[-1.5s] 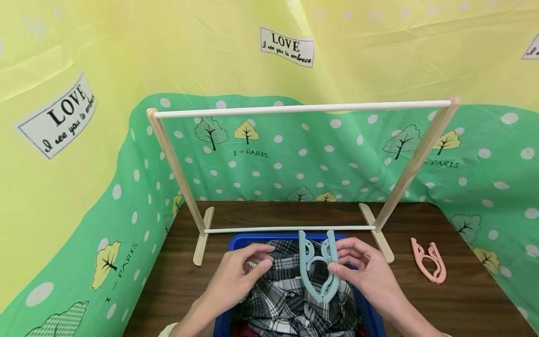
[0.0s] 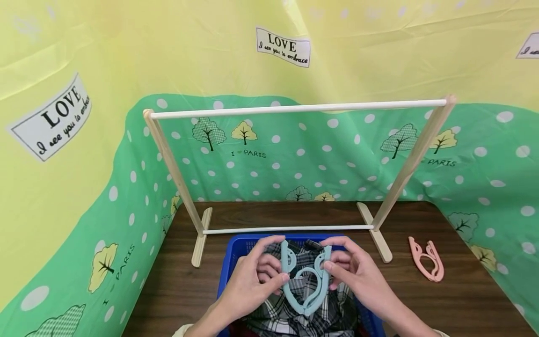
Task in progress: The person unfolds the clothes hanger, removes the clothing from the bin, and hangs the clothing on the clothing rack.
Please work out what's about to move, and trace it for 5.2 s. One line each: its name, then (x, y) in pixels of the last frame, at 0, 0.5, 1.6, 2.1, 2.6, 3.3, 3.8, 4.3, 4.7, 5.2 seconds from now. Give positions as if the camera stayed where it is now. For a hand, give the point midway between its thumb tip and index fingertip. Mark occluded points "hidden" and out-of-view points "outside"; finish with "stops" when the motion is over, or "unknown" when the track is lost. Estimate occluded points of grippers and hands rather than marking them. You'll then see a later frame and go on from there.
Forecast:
light blue folding clothes hanger: (306, 285) (303, 286) (298, 268) (295, 260) (296, 252) (297, 252) (293, 260) (293, 260) (301, 266) (307, 265)
left hand: (296, 260) (279, 253) (261, 252) (255, 255) (257, 261) (262, 268) (280, 273) (281, 273) (288, 279) (284, 276)
right hand: (331, 253) (345, 253) (357, 260) (355, 266) (349, 270) (348, 272) (347, 274) (346, 278) (339, 276) (338, 277)

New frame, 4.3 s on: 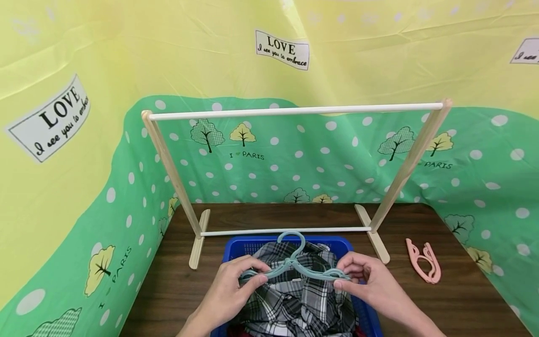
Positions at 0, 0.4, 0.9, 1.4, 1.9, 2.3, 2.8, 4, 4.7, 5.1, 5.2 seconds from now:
light blue folding clothes hanger: (291, 262) (299, 267) (306, 267) (305, 269) (306, 269) (306, 270) (303, 276) (310, 270) (320, 259) (325, 255) (326, 255)
left hand: (279, 275) (286, 281) (283, 278) (280, 279) (275, 274) (272, 270) (284, 275) (247, 261) (231, 267) (235, 275) (236, 277)
right hand: (344, 280) (337, 277) (337, 278) (336, 279) (337, 280) (338, 279) (336, 284) (344, 280) (353, 271) (358, 267) (359, 267)

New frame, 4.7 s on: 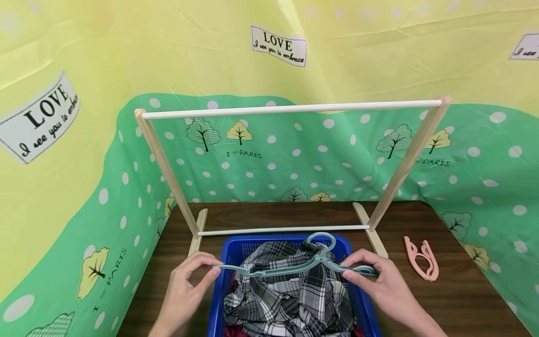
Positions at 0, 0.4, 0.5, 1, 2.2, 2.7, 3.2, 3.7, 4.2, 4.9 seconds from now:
light blue folding clothes hanger: (318, 258) (323, 254) (324, 254) (323, 256) (309, 262) (307, 262) (303, 264) (309, 272) (310, 275) (297, 263)
left hand: (228, 268) (232, 276) (234, 278) (238, 271) (267, 281) (264, 281) (259, 282) (264, 287) (264, 286) (250, 277)
right hand: (351, 271) (356, 267) (357, 266) (354, 269) (344, 273) (347, 271) (357, 264) (358, 258) (356, 264) (387, 252)

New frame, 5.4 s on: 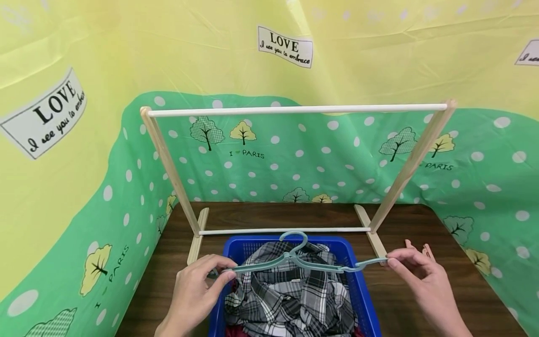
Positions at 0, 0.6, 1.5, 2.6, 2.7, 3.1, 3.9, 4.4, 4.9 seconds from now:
light blue folding clothes hanger: (290, 256) (286, 252) (307, 264) (318, 273) (322, 272) (340, 261) (377, 248) (376, 252) (378, 256)
left hand: (243, 273) (242, 272) (261, 280) (269, 284) (266, 282) (254, 273) (251, 273) (268, 287) (268, 299)
right hand: (397, 259) (390, 269) (380, 268) (358, 283) (360, 283) (378, 277) (413, 267) (410, 269) (411, 275)

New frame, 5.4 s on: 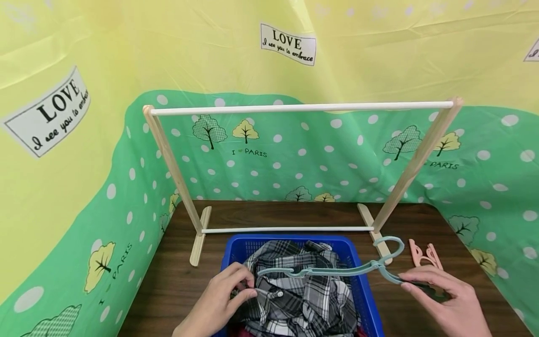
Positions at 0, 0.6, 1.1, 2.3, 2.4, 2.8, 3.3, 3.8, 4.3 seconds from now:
light blue folding clothes hanger: (376, 265) (371, 269) (345, 279) (307, 281) (306, 282) (307, 281) (307, 282) (304, 286) (303, 286)
left hand: (264, 293) (265, 286) (274, 287) (298, 296) (301, 297) (303, 290) (304, 289) (301, 293) (301, 294)
right hand: (414, 281) (410, 286) (388, 292) (345, 293) (344, 293) (346, 293) (346, 295) (343, 296) (341, 296)

